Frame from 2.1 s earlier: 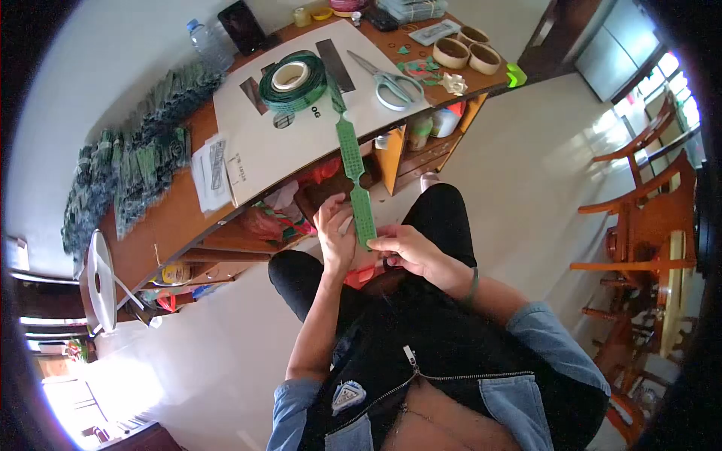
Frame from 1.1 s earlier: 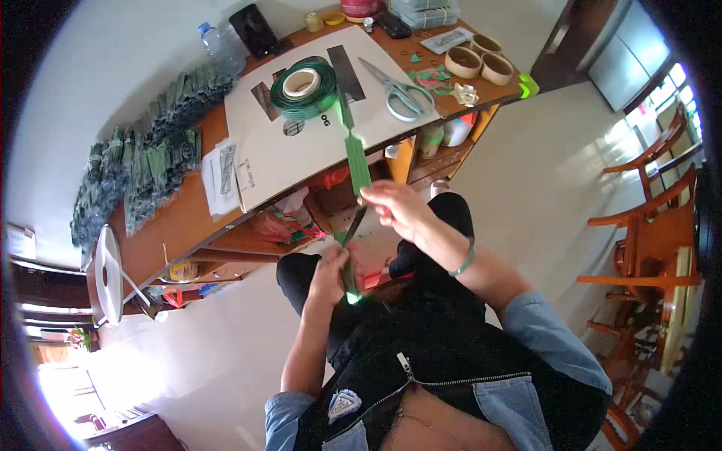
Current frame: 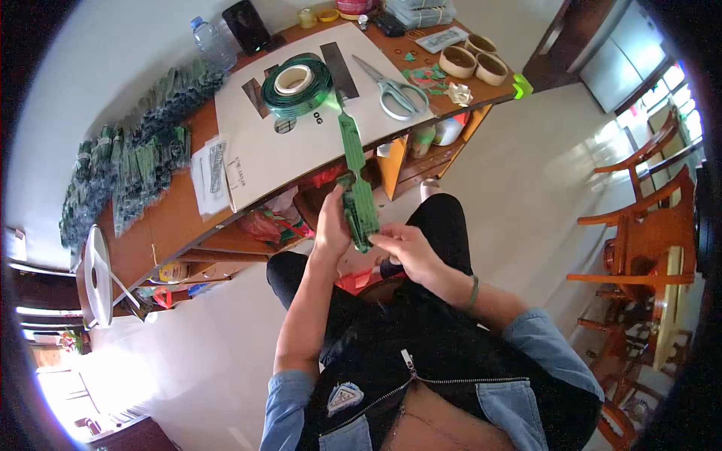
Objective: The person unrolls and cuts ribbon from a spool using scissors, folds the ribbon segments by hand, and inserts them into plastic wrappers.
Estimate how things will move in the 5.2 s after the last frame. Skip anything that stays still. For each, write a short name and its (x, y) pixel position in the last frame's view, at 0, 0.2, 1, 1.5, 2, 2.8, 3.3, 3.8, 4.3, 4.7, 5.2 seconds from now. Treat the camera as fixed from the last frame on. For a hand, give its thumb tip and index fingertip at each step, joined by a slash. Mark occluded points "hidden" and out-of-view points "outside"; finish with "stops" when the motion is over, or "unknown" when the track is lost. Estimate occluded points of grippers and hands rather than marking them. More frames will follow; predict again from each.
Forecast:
light blue scissors: (391, 89) (391, 89) (391, 89) (389, 89) (427, 197) (414, 103) (389, 86) stops
folded green ribbon segment: (360, 214) (366, 223) (360, 218) (343, 239) (331, 260) (330, 260) (339, 259) (340, 262) (336, 244) (348, 254) (358, 240)
left hand: (347, 195)/(359, 192) (359, 195)/(371, 192) (348, 185)/(366, 188) (343, 209)/(355, 203) (328, 244)/(344, 239) (327, 248)/(341, 244) (339, 252)/(352, 244) (338, 244)/(348, 234) (320, 232)/(325, 216) (318, 230)/(329, 220) (339, 240)/(342, 225)
right hand: (374, 239)/(371, 238) (376, 249)/(374, 246) (373, 242)/(372, 243) (400, 100)/(411, 89) (444, 204)/(442, 202) (426, 117)/(435, 111) (344, 216)/(351, 226) (349, 267)/(348, 260) (344, 247)/(339, 242) (345, 243)/(344, 257) (356, 239)/(365, 253)

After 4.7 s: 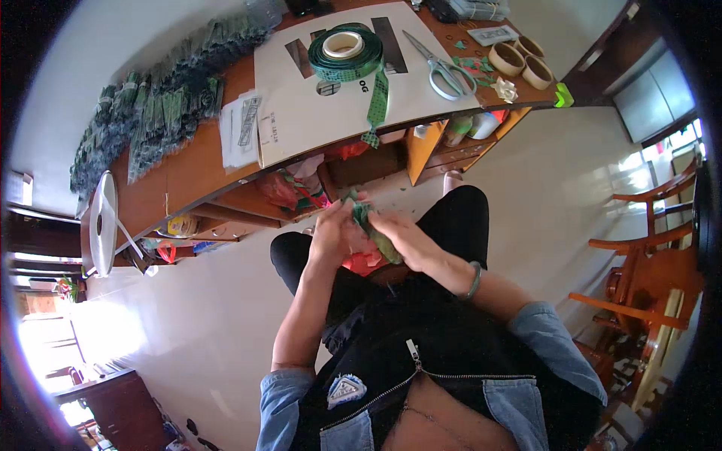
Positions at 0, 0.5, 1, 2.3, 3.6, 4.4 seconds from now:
folded green ribbon segment: (373, 230) (386, 216) (373, 218) (360, 221) (358, 210) (365, 194)
clear plastic wrapper: hidden hidden (243, 127) (315, 164) (324, 154) (359, 185)
left hand: (346, 200)/(359, 192) (368, 213)/(373, 199) (355, 206)/(355, 190) (302, 154)/(324, 159) (342, 182)/(349, 181) (354, 178)/(375, 176)
right hand: (373, 218)/(369, 232) (384, 215)/(390, 231) (375, 220)/(374, 225) (362, 224)/(358, 241) (371, 224)/(364, 234) (376, 213)/(377, 225)

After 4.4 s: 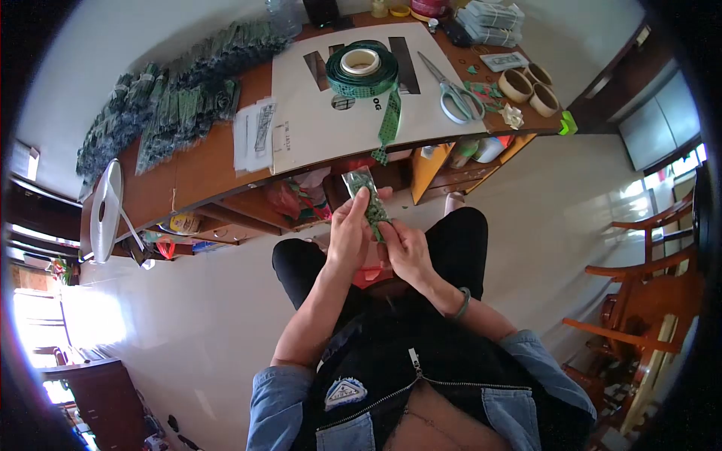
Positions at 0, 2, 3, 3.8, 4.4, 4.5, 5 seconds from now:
folded green ribbon segment: hidden (391, 179) (401, 226) (405, 224) (415, 224) (415, 224) (376, 275)
left hand: (362, 192)/(382, 192) (297, 141)/(306, 140) (386, 219)/(392, 207) (398, 216)/(401, 200) (403, 188)/(426, 192) (407, 191)/(427, 193) (385, 254)/(395, 255)
right hand: (380, 227)/(380, 239) (392, 219)/(389, 219) (403, 247)/(401, 246) (405, 254)/(406, 251) (414, 253)/(416, 251) (413, 252)/(416, 250) (402, 167)/(398, 172)

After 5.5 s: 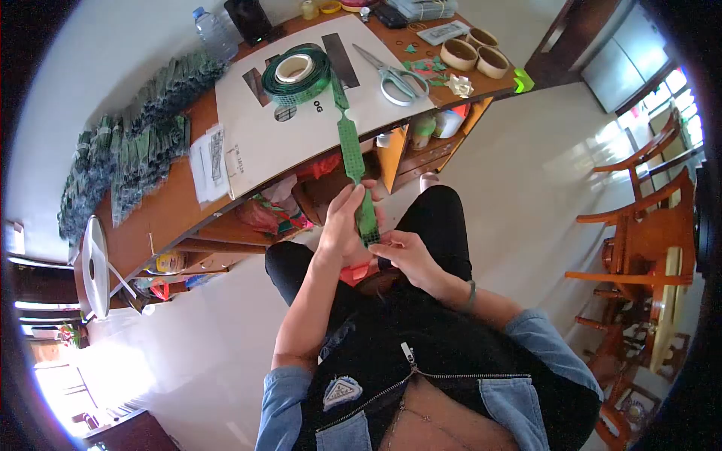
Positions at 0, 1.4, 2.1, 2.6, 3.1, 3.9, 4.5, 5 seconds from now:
light blue scissors: (390, 77) (390, 77) (390, 77) (423, 168) (397, 182) (381, 83) stops
folded green ribbon segment: (367, 216) (340, 228) (343, 232) (328, 254) (324, 249) (339, 247) (336, 250) (342, 235)
left hand: (358, 187)/(373, 186) (334, 208)/(346, 207) (343, 202)/(354, 198) (329, 232)/(342, 228) (325, 235)/(338, 232) (338, 231)/(351, 225) (334, 230)/(343, 221) (321, 224)/(329, 208)
right hand: (376, 247)/(372, 243) (365, 212)/(363, 211) (404, 117)/(414, 105) (444, 185)/(443, 183) (414, 198)/(415, 193) (345, 206)/(346, 205) (348, 249)/(348, 238) (348, 241)/(344, 245)

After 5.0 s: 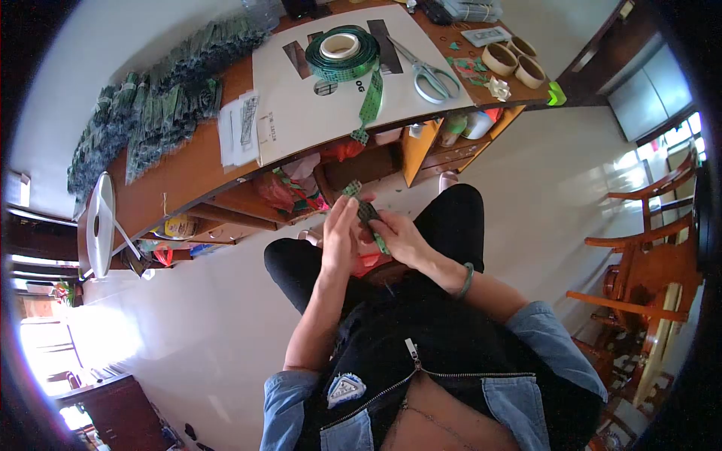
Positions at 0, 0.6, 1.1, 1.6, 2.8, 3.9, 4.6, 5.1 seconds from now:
folded green ribbon segment: (368, 218) (383, 216) (388, 227) (374, 227) (346, 204) (361, 248) (375, 241) (349, 236)
clear plastic wrapper: (245, 126) (245, 126) (245, 126) (243, 127) (308, 160) (318, 200) (366, 240) (346, 243)
left hand: (349, 203)/(359, 189) (363, 208)/(371, 194) (369, 212)/(371, 201) (234, 139)/(226, 142) (305, 158)/(311, 165) (346, 220)/(351, 215) (360, 228)/(385, 223) (339, 212)/(357, 207)
right hand: (373, 225)/(368, 229) (378, 208)/(380, 229) (382, 221)/(381, 233) (373, 228)/(369, 240) (342, 195)/(335, 210) (371, 264)/(359, 269) (386, 259)/(385, 273) (380, 272)/(376, 277)

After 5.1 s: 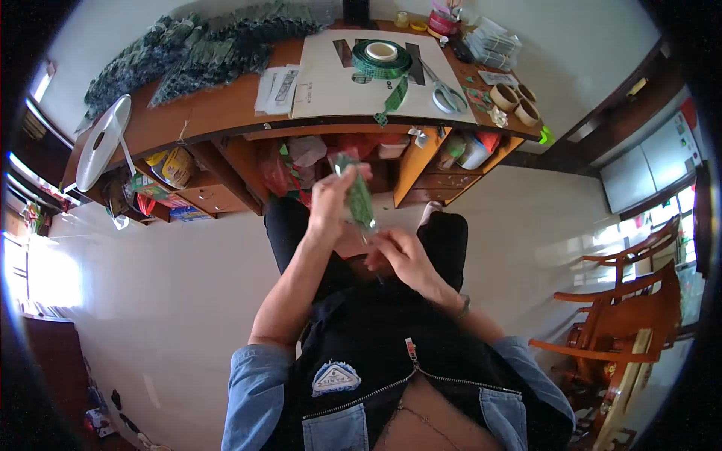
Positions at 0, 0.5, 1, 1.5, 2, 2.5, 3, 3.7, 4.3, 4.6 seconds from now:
folded green ribbon segment: (357, 194) (357, 171) hidden hidden hidden hidden hidden hidden hidden hidden
folded green ribbon segment: hidden hidden hidden hidden (378, 177) (390, 180) (407, 181) (367, 196) (380, 197) (350, 221)
clear plastic wrapper: (355, 193) (357, 167) hidden hidden hidden hidden hidden hidden hidden hidden
left hand: (354, 170)/(368, 173) (363, 191)/(363, 186) (210, 63)/(201, 60) (365, 79)/(365, 76) (378, 179)/(375, 176) (371, 176)/(372, 172) (409, 156)/(420, 153) (361, 185)/(371, 189) (387, 174)/(394, 175) (357, 199)/(363, 203)
right hand: (378, 232)/(371, 240) (368, 208)/(359, 214) (370, 201)/(365, 200) (380, 197)/(374, 200) (400, 134)/(392, 140) (395, 195)/(393, 196) (407, 208)/(405, 213) (405, 160)/(403, 166) (419, 142)/(411, 147) (407, 135)/(401, 138)

